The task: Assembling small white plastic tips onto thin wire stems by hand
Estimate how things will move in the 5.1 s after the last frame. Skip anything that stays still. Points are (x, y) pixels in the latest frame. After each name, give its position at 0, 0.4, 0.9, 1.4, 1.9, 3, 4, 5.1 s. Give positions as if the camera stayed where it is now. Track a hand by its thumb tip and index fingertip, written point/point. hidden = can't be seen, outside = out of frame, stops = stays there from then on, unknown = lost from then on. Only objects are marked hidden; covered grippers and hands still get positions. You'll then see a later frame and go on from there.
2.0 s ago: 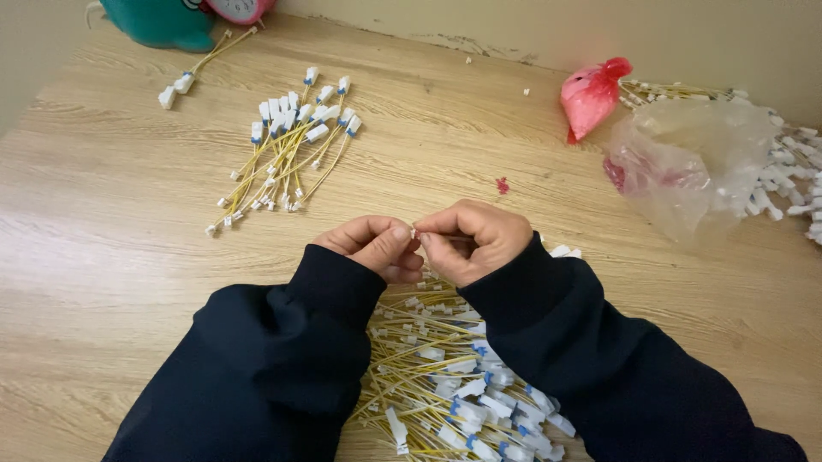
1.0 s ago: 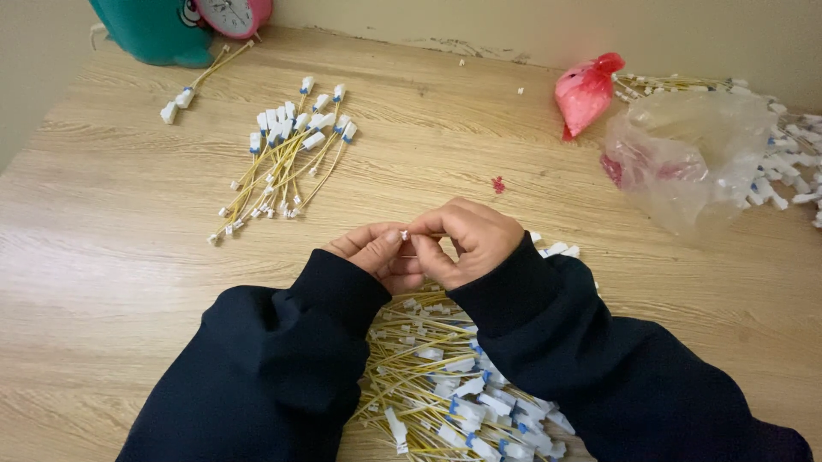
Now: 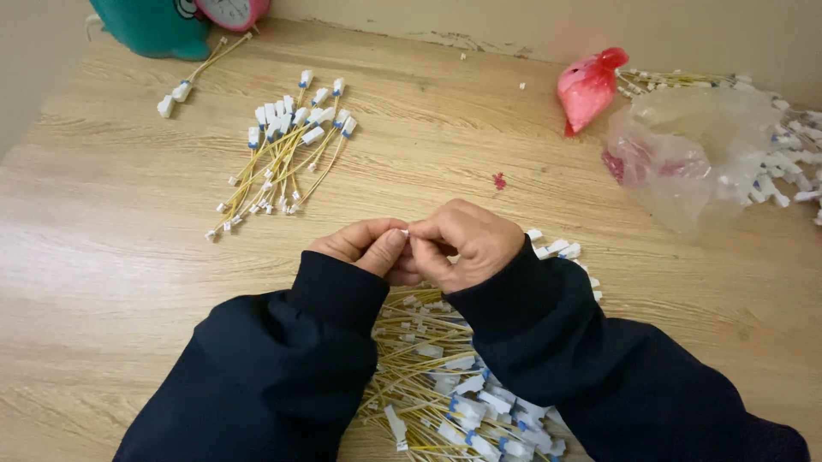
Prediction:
yellow wire with white connectors: (439, 243) (445, 235) (443, 238) (407, 204) (406, 181) (410, 196) (405, 200) (435, 204)
left hand: (401, 235)/(410, 232) (396, 230)/(407, 229) (404, 231)/(414, 232) (360, 190)/(361, 199) (363, 197)/(364, 203) (370, 198)/(364, 211) (365, 186)/(356, 201) (393, 195)/(380, 194)
right hand: (414, 238)/(412, 238) (424, 231)/(414, 225) (419, 230)/(412, 228) (428, 246)/(429, 244) outside outside outside (453, 169)/(457, 165)

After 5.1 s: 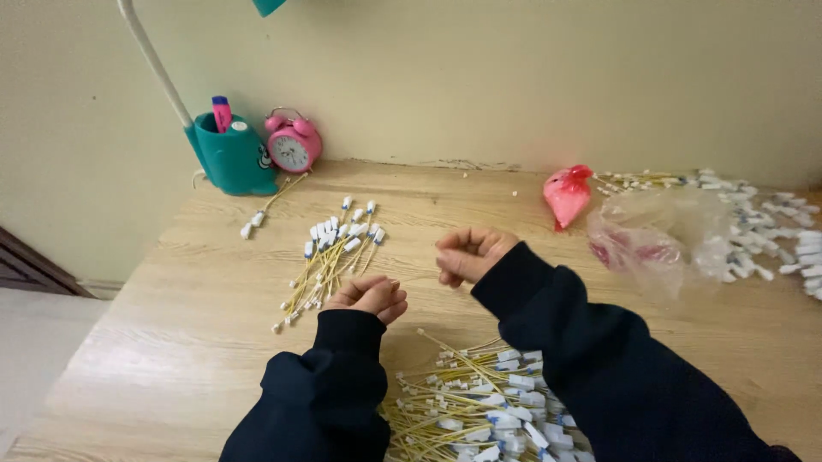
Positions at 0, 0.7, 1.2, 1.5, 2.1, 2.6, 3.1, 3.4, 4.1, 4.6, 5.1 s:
yellow wire with white connectors: (430, 284) (415, 312) (425, 318) (428, 320) (426, 318) (426, 321) (427, 322) (427, 323) (427, 294) stops
left hand: (394, 282)/(384, 282) (405, 280)/(414, 277) (409, 284)/(412, 283) (408, 283)/(412, 283) (407, 285)/(413, 285) (410, 288)/(416, 288) (412, 291)/(417, 291) (404, 285)/(408, 278) stops
right hand: (434, 256)/(439, 252) (414, 277)/(413, 272) (409, 281)/(410, 275) (413, 277)/(410, 270) (408, 284)/(402, 277) (409, 284)/(406, 280) (411, 287)/(406, 283) (409, 283)/(410, 278) (409, 274)/(404, 272) (407, 284)/(403, 277) (406, 282)/(400, 278)

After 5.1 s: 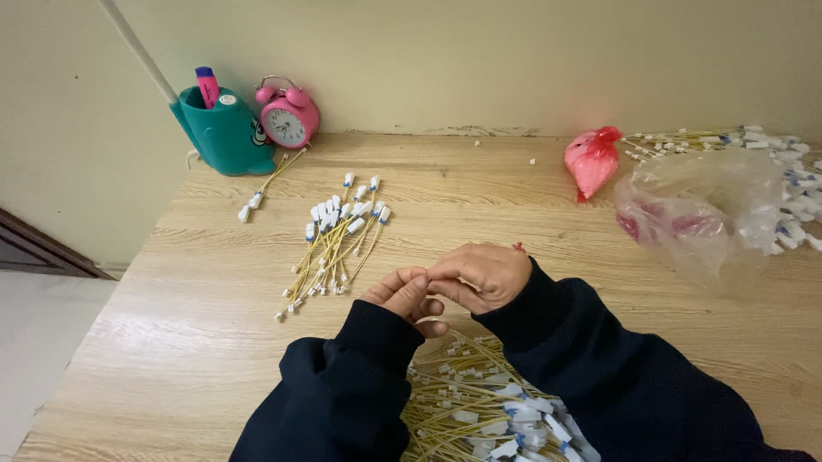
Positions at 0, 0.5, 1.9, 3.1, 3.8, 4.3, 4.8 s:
yellow wire with white connectors: (447, 298) (449, 299) (451, 289) (473, 299) (472, 293) stops
right hand: (428, 284)/(422, 278) (434, 281)/(430, 278) (427, 278)/(423, 275) (442, 286)/(433, 281) (443, 276)/(437, 276) (432, 285)/(430, 283) (446, 283)/(438, 269)

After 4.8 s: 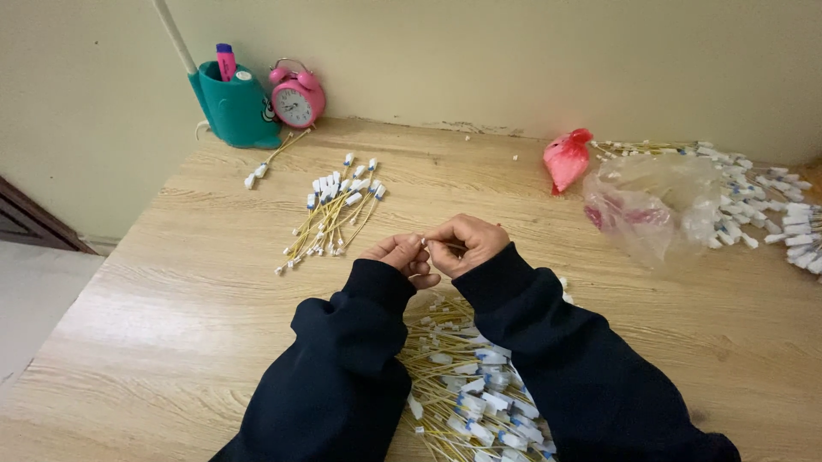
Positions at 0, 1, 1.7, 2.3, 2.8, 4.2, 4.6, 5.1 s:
yellow wire with white connectors: (453, 246) (448, 245) (360, 222) stops
yellow wire with white connectors: hidden hidden (453, 299) (457, 263) (459, 251) (425, 226) (431, 230) (448, 254)
left hand: (419, 239)/(422, 245) (415, 238)/(420, 241) (310, 219)/(310, 222) (414, 248)/(419, 246) (419, 249)/(423, 253) (384, 233)/(383, 239) (393, 237)/(390, 243) (417, 246)/(410, 243)
right hand: (435, 238)/(429, 227) (426, 239)/(424, 230) (433, 300)/(446, 291) (444, 267)/(448, 262) (449, 255)/(449, 250) (503, 235)/(495, 228) (491, 237)/(494, 236) (465, 217)/(462, 227)

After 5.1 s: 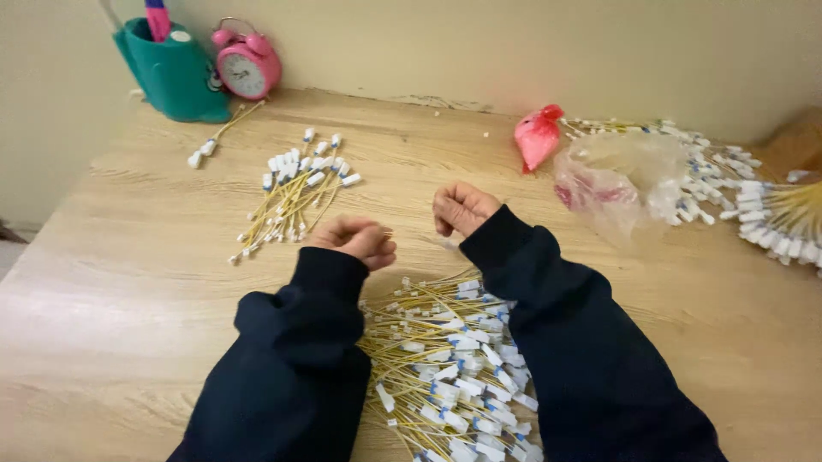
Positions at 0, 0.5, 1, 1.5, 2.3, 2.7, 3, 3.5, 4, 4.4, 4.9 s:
yellow wire with white connectors: (419, 236) (418, 257) (418, 257) (418, 259) (415, 262) (415, 264) (418, 264) (415, 233) (420, 234) stops
left hand: (385, 229)/(378, 225) (400, 231)/(402, 227) (397, 231)/(399, 231) (396, 232)/(396, 235) (398, 234)/(399, 234) (395, 237)/(398, 240) (394, 235)/(399, 238) (376, 223)/(378, 219) (383, 223)/(391, 229) stops
right hand: (435, 197)/(432, 208) (408, 214)/(410, 218) (403, 220)/(400, 220) (400, 225)/(396, 226) (397, 232)/(397, 228) (395, 235)/(392, 230) (397, 234)/(393, 236) (398, 225)/(387, 228) (398, 225)/(393, 221) (395, 225)/(391, 223) (397, 228)/(386, 220)

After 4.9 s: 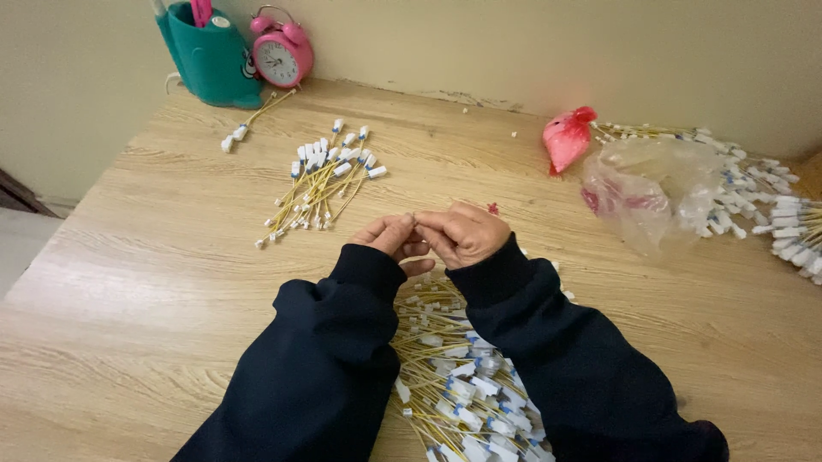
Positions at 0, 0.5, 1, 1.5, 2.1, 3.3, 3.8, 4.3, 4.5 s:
yellow wire with white connectors: (446, 235) (448, 231) (451, 227) (453, 230) (397, 201) (357, 195) stops
left hand: (412, 220)/(413, 228) (412, 222)/(414, 232) (412, 222)/(418, 229) (413, 221)/(419, 225) (349, 192)/(352, 203) (422, 238)/(426, 234) (424, 241)/(424, 240) (424, 239)/(422, 243) (424, 234)/(420, 239)
right hand: (425, 223)/(414, 215) (426, 228)/(425, 216) (432, 220)/(427, 213) (430, 223)/(429, 219) (450, 251)/(449, 239) (449, 243)/(448, 244) (446, 243)/(448, 244) (447, 239)/(446, 242) (447, 232)/(446, 230)

